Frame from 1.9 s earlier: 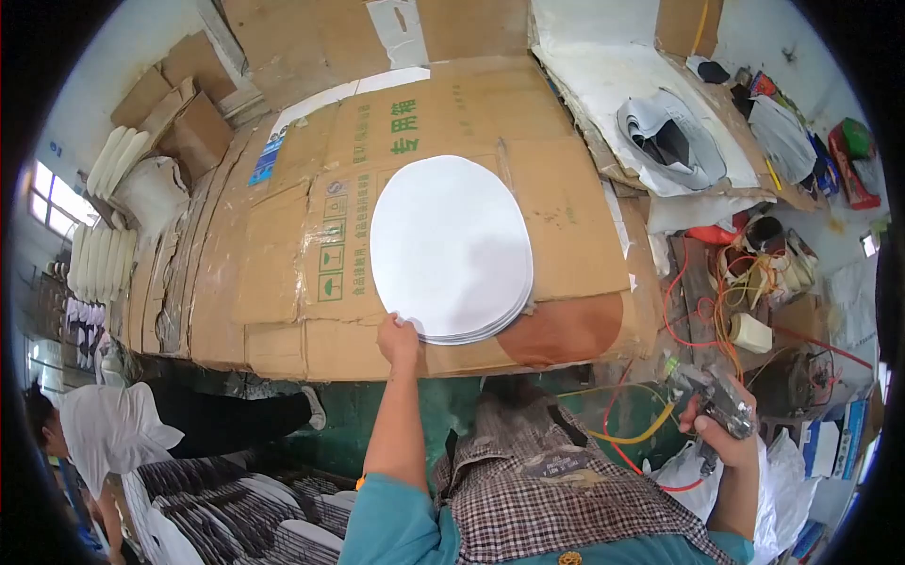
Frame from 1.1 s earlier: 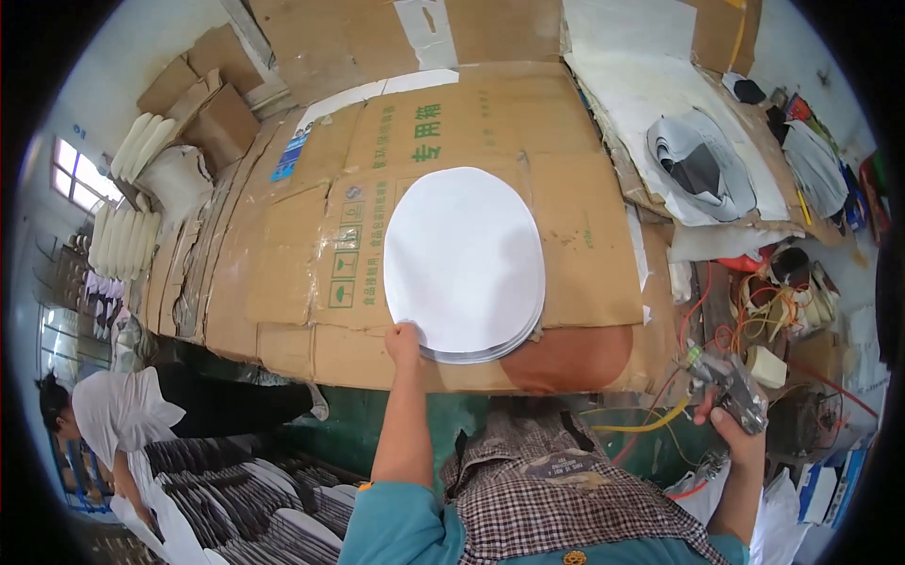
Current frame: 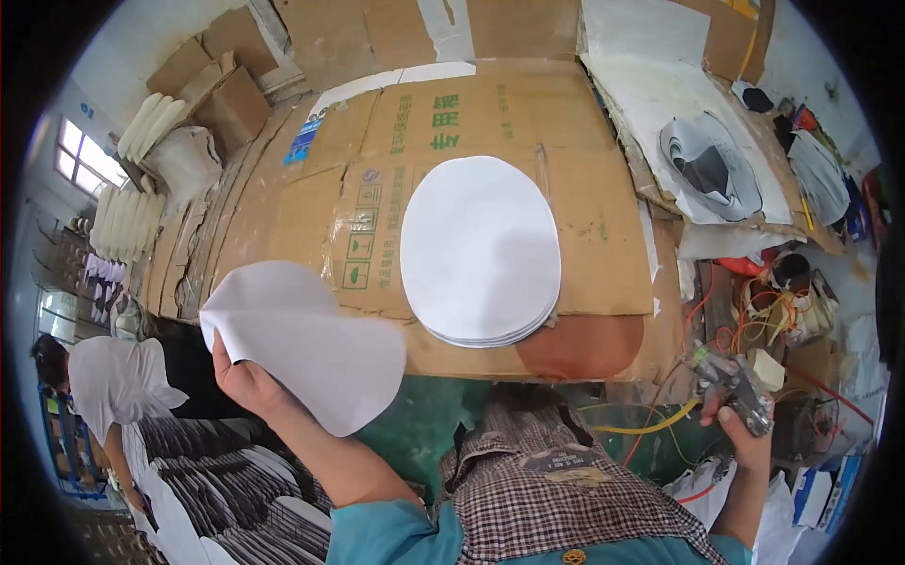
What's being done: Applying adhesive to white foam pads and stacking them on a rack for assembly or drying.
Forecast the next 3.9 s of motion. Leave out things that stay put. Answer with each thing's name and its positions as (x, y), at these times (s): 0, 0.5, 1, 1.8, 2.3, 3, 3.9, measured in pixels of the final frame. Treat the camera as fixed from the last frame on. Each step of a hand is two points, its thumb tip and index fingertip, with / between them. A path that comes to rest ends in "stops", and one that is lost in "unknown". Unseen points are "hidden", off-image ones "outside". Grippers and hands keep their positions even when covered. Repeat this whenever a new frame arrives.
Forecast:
metal glue spray gun: (735, 387) (710, 427) (711, 475) (704, 457) (702, 427) (738, 410) (675, 374)
white oval foam pad: (304, 339) (269, 376) (258, 374) (238, 375) (126, 478) hidden hidden
white oval foam pad: (479, 249) (479, 249) (479, 249) (479, 249) (479, 249) (482, 249) (467, 205)
left hand: (219, 331)/(230, 307) (194, 377)/(199, 359) (193, 375)/(195, 362) (191, 378)/(188, 366) (418, 319)/(409, 310) (421, 318)/(420, 320) (417, 202)/(399, 181)
right hand: (721, 415)/(723, 372) (695, 449)/(706, 405) (697, 494)/(717, 444) (690, 478)/(699, 430) (686, 457)/(691, 410) (723, 435)/(729, 387) (665, 391)/(667, 348)

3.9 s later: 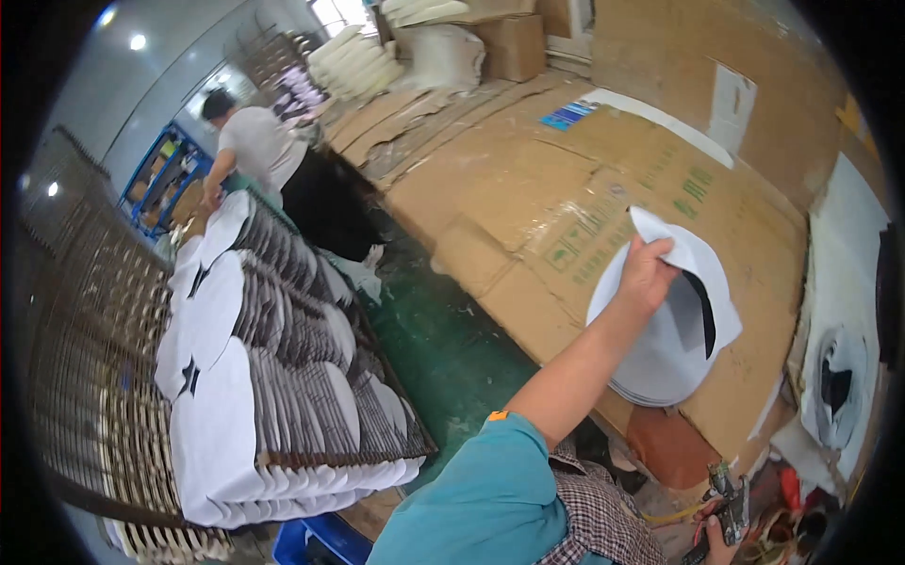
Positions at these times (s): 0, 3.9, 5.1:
metal glue spray gun: (730, 506) (713, 369) (713, 369)
white oval foam pad: (693, 275) (461, 463) (418, 500)
left hand: (670, 245)/(662, 218) (351, 385)/(325, 371) (336, 408)/(311, 393)

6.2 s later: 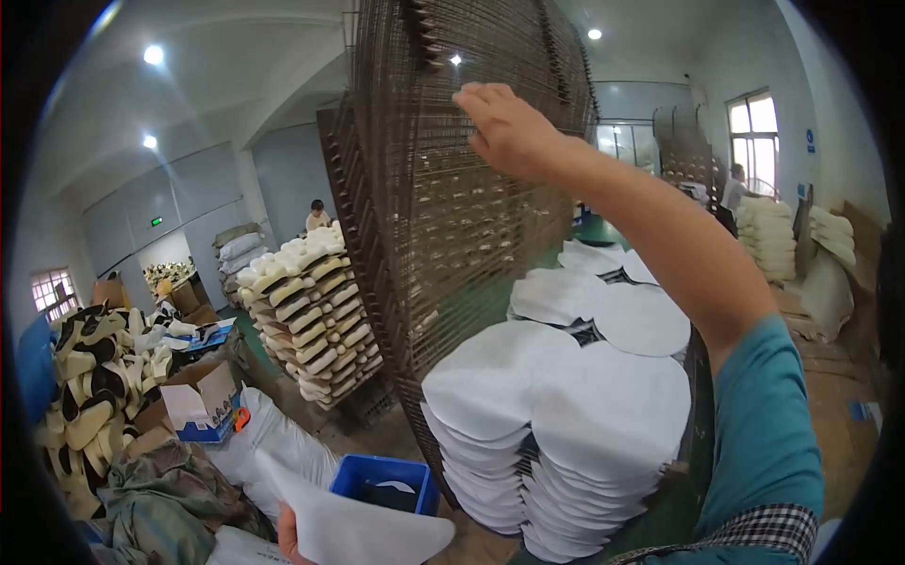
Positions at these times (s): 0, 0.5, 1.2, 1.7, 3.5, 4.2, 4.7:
white oval foam pad: (353, 523) (313, 517) (409, 451) (671, 381) (499, 384) (492, 374) (483, 367)
hinged wire rack shelf: (474, 191) (485, 222) (613, 335) stops
left hand: (273, 488)/(298, 465) (275, 482)/(294, 477) (390, 369)/(410, 356) (616, 281)/(639, 274) (476, 328)/(472, 327) (476, 333)/(468, 325) (469, 337)/(466, 324)
right hand: (479, 132)/(464, 95) (453, 83)/(456, 74) (678, 469)/(682, 457) (693, 481)/(651, 468) (743, 532)/(745, 525) (705, 519)/(704, 514) (715, 562)/(716, 556)

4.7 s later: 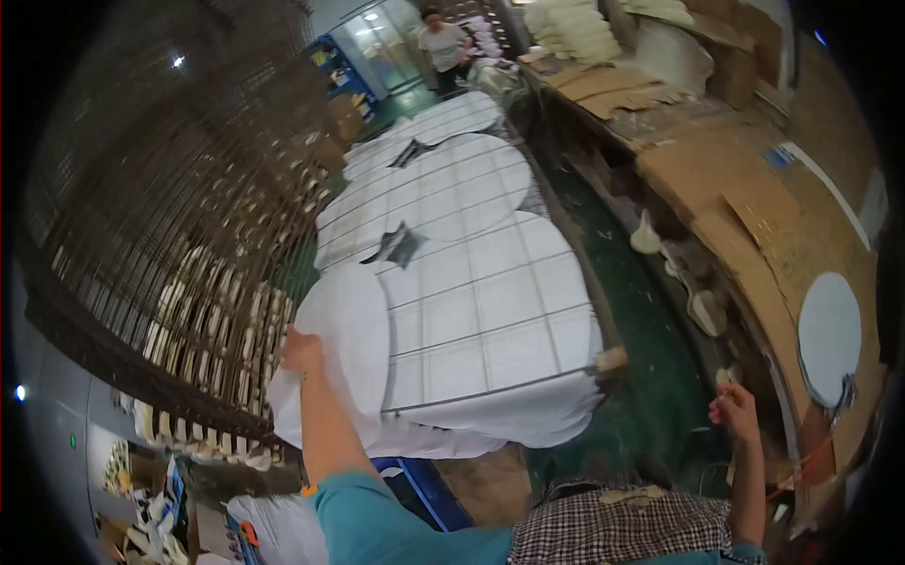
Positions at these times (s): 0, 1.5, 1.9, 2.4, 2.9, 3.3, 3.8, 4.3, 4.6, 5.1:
metal glue spray gun: (847, 391) (857, 410) hidden hidden hidden hidden hidden hidden hidden hidden
left hand: (303, 339)/(292, 328) (678, 392)/(676, 391) (677, 390)/(677, 390) (677, 387)/(680, 387) (678, 380)/(679, 380) (672, 386)/(673, 388) (694, 364)/(694, 362) (768, 340)/(767, 339) (772, 337)/(770, 330) (777, 337)/(774, 334)
right hand: (722, 398)/(719, 390) (844, 425)/(856, 413) unknown

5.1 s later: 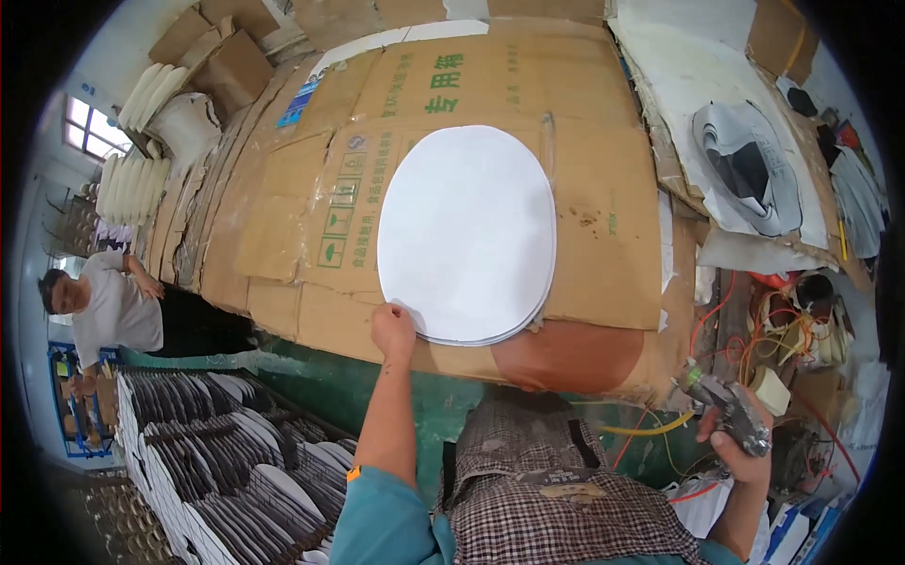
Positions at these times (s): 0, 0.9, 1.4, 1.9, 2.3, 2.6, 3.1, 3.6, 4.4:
metal glue spray gun: (728, 407) (728, 403) (696, 409) (683, 402) (705, 437) (710, 478) (698, 504) (704, 536) (708, 511)
white oval foam pad: (465, 233) (466, 234) (462, 235) (459, 237) (354, 327) (264, 410) (210, 308) (106, 491) hidden
left hand: (403, 311)/(398, 311) (400, 312)/(400, 314) (412, 306)/(408, 307) (406, 295)/(407, 296) (251, 308)/(261, 282) (195, 357)/(217, 333) (180, 402)/(179, 369) (246, 368)/(259, 347) (370, 326)/(373, 323)
right hand: (714, 439)/(724, 387) (710, 430)/(720, 380) (678, 440)/(687, 388) (663, 431)/(673, 380) (685, 464)/(701, 405) (679, 506)/(704, 443) (664, 526)/(697, 470) (674, 559)/(710, 503) (684, 532)/(712, 480)

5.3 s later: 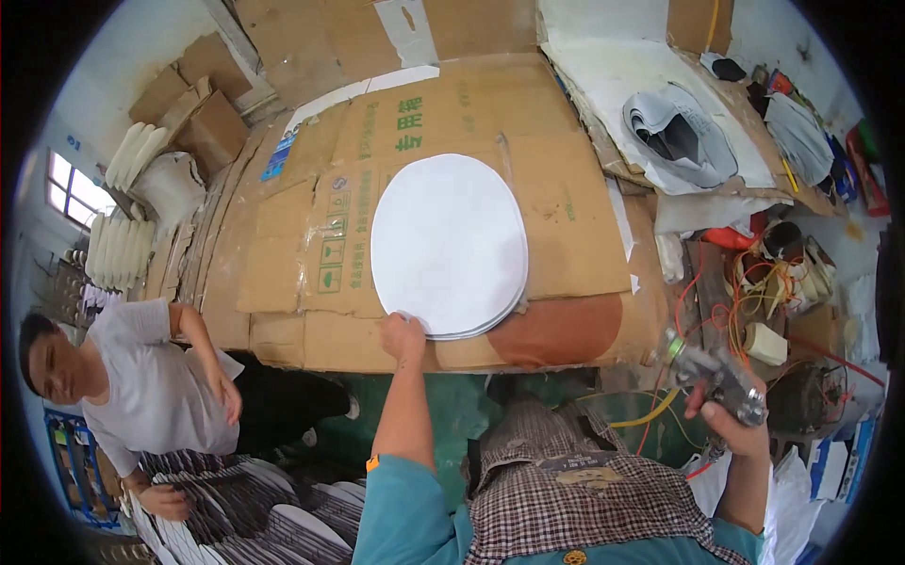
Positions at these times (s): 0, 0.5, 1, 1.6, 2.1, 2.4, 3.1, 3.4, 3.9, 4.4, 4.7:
metal glue spray gun: (721, 380) (714, 375) (678, 371) (662, 364) (702, 366) (696, 412) (723, 401) (692, 434) (715, 411) (706, 366) (720, 383)
white oval foam pad: (448, 244) (445, 246) (445, 246) (434, 248) (295, 386) (271, 385) (125, 491) hidden hidden hidden hidden
left hand: (411, 320)/(400, 319) (412, 320)/(407, 325) (412, 321)/(406, 322) (392, 312)/(388, 305) (226, 409)/(233, 376) (212, 415)/(213, 390) (265, 380)/(270, 362) (300, 364)/(302, 351) (346, 352)/(349, 351) (409, 326)/(399, 321) (406, 324)/(396, 321)
right hand: (703, 419)/(707, 361) (699, 407)/(700, 356) (665, 402)/(666, 352) (650, 392)/(649, 344) (683, 400)/(684, 342) (684, 446)/(682, 393) (704, 427)/(714, 371) (678, 471)/(680, 417) (703, 441)/(708, 388) (687, 395)/(689, 341) (707, 414)/(708, 362)

